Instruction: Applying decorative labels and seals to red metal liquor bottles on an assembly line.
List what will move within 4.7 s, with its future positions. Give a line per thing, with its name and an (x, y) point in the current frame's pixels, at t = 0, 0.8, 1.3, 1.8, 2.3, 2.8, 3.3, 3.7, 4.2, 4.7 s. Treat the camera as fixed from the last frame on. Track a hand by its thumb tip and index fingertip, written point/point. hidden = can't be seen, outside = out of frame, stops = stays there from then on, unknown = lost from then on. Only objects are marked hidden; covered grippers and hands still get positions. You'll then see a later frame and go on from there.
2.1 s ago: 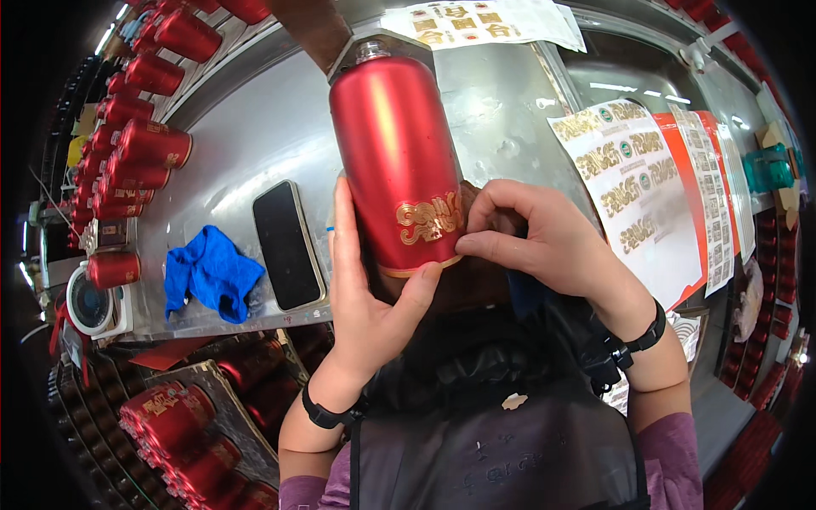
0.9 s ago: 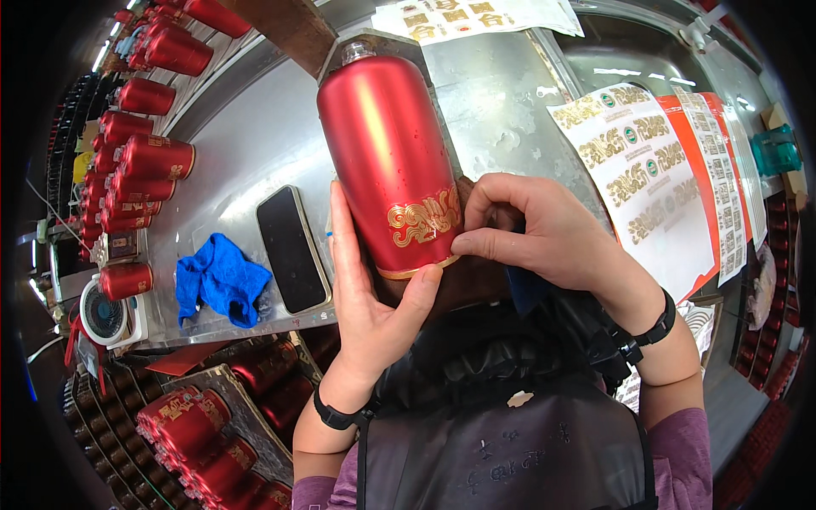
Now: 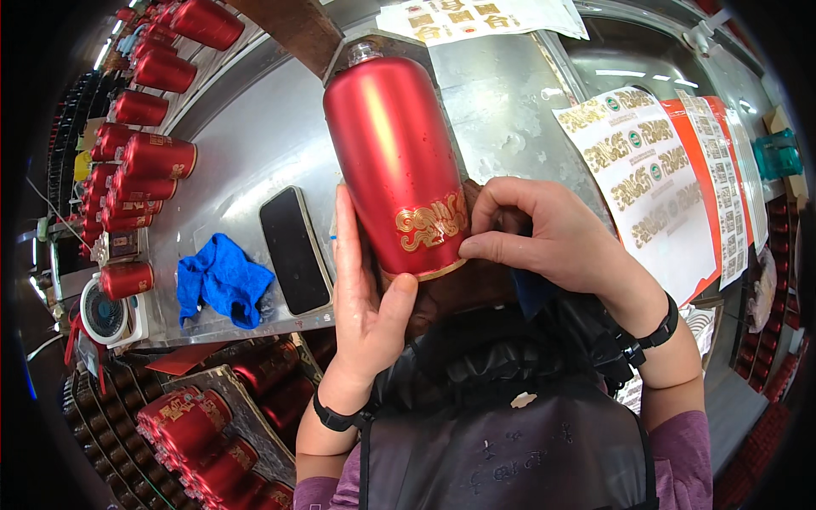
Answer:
dark blue plastic scraper: (533, 292) (533, 293) (532, 293) (532, 292) (533, 293) (534, 293) (537, 297) (570, 314) (582, 317) (583, 335)
left hand: (419, 273)/(341, 192) (445, 272)/(341, 188) (445, 268)/(340, 189) (441, 272)/(341, 190) (431, 267)/(336, 191) (428, 262)/(337, 194) (436, 273)/(343, 192) (435, 275)/(346, 194) (430, 275)/(348, 195) (442, 274)/(351, 205)

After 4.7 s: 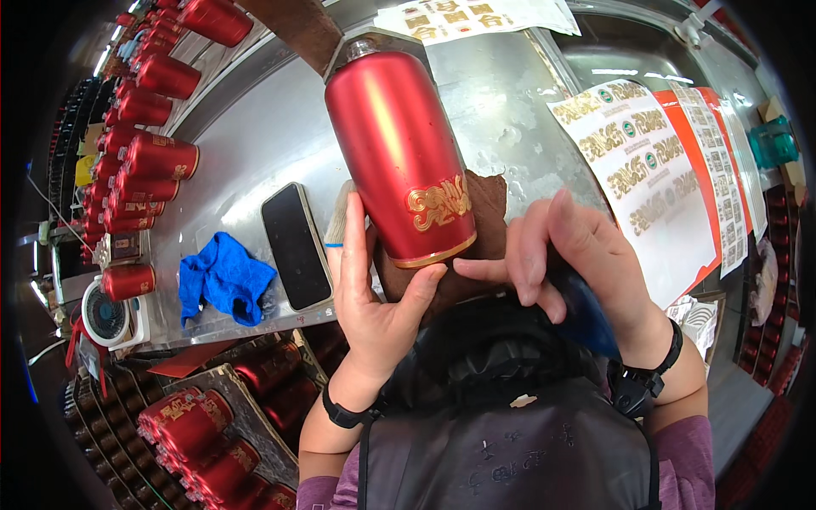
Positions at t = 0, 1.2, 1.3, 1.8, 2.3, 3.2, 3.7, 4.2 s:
dark blue plastic scraper: (584, 312) (548, 307) (519, 297) (510, 286) (507, 280) (506, 264) (540, 237) (573, 210)
left hand: (443, 264)/(352, 198) (432, 296)/(433, 272) (427, 293)/(436, 270) (432, 294)/(433, 261) (435, 295)/(436, 264) (434, 294)/(442, 265) (435, 298)/(454, 278) (420, 309)/(420, 282)
right hand: (566, 180)/(532, 277) (532, 230)/(512, 268) (514, 277)/(499, 262) (520, 292)/(500, 256) (515, 288)/(498, 245) (515, 262)/(504, 230) unknown

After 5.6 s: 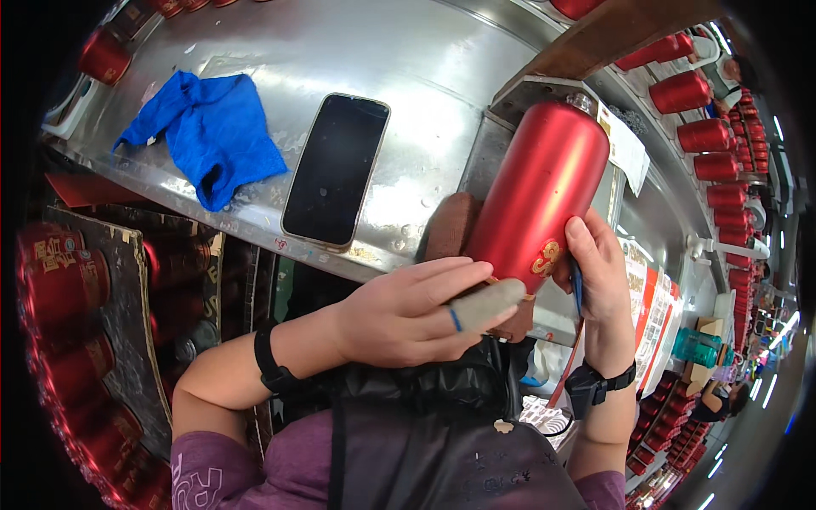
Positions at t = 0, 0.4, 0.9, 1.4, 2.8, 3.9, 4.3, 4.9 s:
red bottle with gold decorations: (541, 194) (538, 195) (532, 192) (531, 187) (530, 188) (516, 182) (519, 183) (523, 185)
dark blue plastic scraper: (578, 283) (595, 247) (585, 243) (581, 243) (568, 244) (532, 256) (539, 262) (557, 260)
left hand: (469, 325)/(495, 304) (450, 315)/(477, 299) (445, 315)/(468, 302) (445, 318)/(465, 299) (445, 313)/(474, 301) (439, 309)/(467, 296) stops
right hand: (569, 211)/(545, 203) (579, 185)/(543, 174) (569, 182)/(532, 161) (567, 181)/(523, 160) (567, 190)/(523, 157) (507, 190)/(533, 166) (524, 194)/(530, 163) (550, 187)/(531, 161)

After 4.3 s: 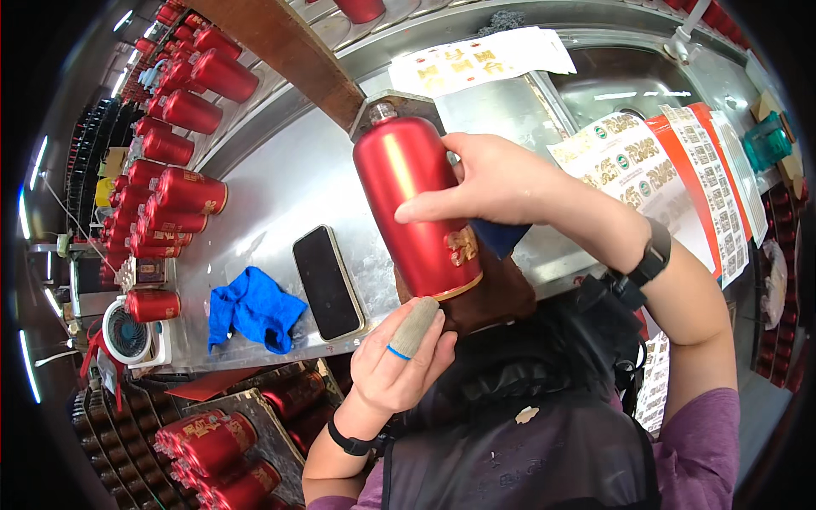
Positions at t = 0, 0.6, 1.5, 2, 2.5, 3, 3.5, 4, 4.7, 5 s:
red bottle with gold decorations: (417, 204) (416, 204) (411, 207) (414, 204) (411, 207) (403, 196) (403, 212) stops
dark blue plastic scraper: (500, 236) (510, 222) (493, 246) (508, 233) (479, 239) (702, 215) (731, 300) (736, 303) (758, 260) (713, 164)
gold square seal decal: hidden hidden hidden hidden hidden hidden (730, 262) (736, 267) (772, 232) (682, 116)
left hand: (441, 332)/(440, 313) (439, 332)/(438, 312) (437, 333)/(437, 314) (437, 334)/(440, 316) (442, 326)/(447, 311) (453, 294)/(458, 252) (424, 289)/(354, 233) (427, 297)/(357, 231) (434, 292)/(356, 224) (443, 292)/(355, 218)
right hand: (413, 216)/(435, 167) (415, 197)/(432, 166) (414, 224)/(425, 164) (415, 209)/(434, 173) (399, 216)/(429, 175) (676, 164)/(663, 166) (739, 268)/(734, 274) (747, 272)/(744, 274) (773, 238)/(777, 236) (691, 118)/(689, 121)

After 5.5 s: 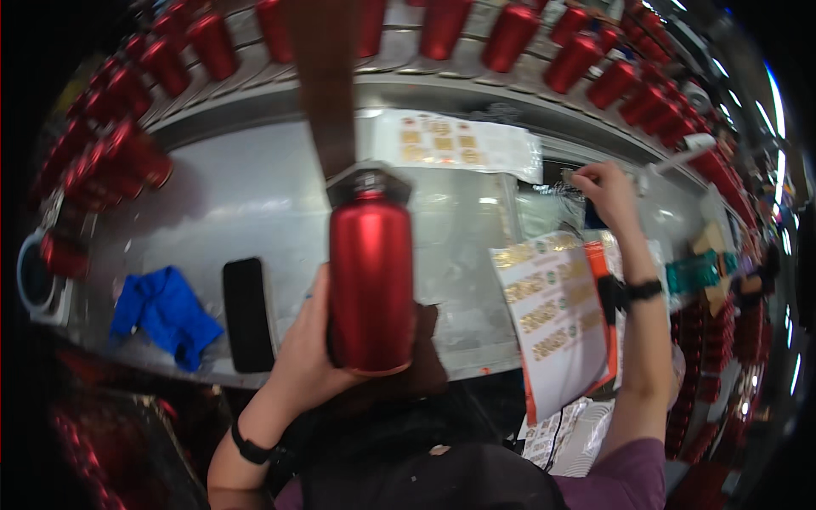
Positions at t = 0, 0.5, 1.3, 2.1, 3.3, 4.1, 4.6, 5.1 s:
red bottle with gold decorations: (371, 283) (378, 281) (377, 279) (379, 277) (359, 278) (351, 277) (369, 275) (386, 273)
dark blue plastic scraper: (593, 217) (466, 319) (459, 303) (451, 327) (466, 233) (356, 254) (377, 288) (396, 317)
gold square seal decal: (570, 178) (393, 292) (398, 261) (399, 261) (379, 266) (371, 280) (386, 272) (403, 241)
left hand: (383, 361)/(328, 258) (393, 363)/(326, 259) (377, 277)/(341, 217) (378, 264)/(346, 210) (366, 300)/(345, 222) (362, 295)/(337, 220) (328, 256)/(326, 218) (387, 170)/(402, 189)
right hand: (573, 184)/(577, 181) (404, 277)/(407, 265) (412, 250)/(424, 207) (393, 280)/(418, 207) (482, 182)/(449, 180) (363, 211)/(360, 182) (372, 346)/(342, 342) (410, 268)/(395, 244)

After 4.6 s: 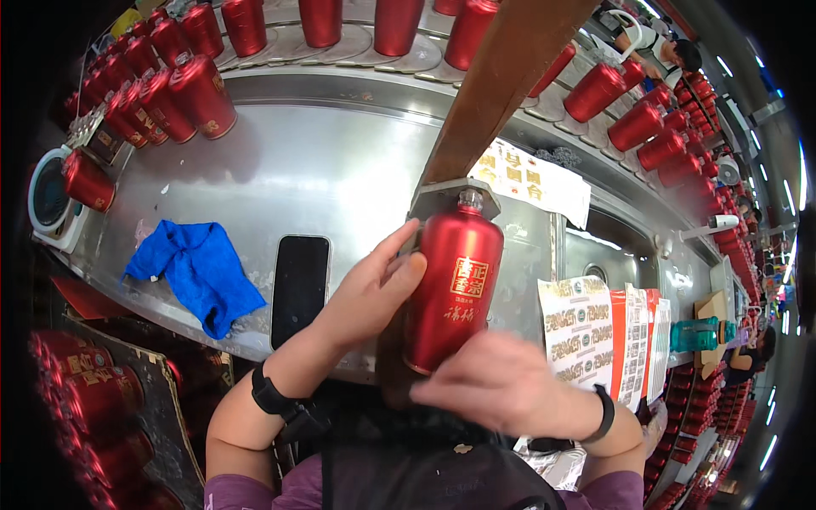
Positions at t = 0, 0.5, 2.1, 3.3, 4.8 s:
red bottle with gold decorations: (453, 288) (470, 290) outside hidden hidden
dark blue plastic scraper: (474, 305) (479, 333) (566, 330) (521, 54) (490, 346)
gold square seal decal: (467, 288) (491, 266) hidden hidden hidden
plain red bottle: hidden hidden hidden (485, 36) (412, 307)
left hand: (425, 264)/(414, 223) (492, 197)/(493, 216) outside unknown
right hand: (461, 357)/(443, 351) (505, 293)/(497, 270) (565, 328)/(560, 315) (519, 15)/(514, 39) (451, 294)/(443, 257)

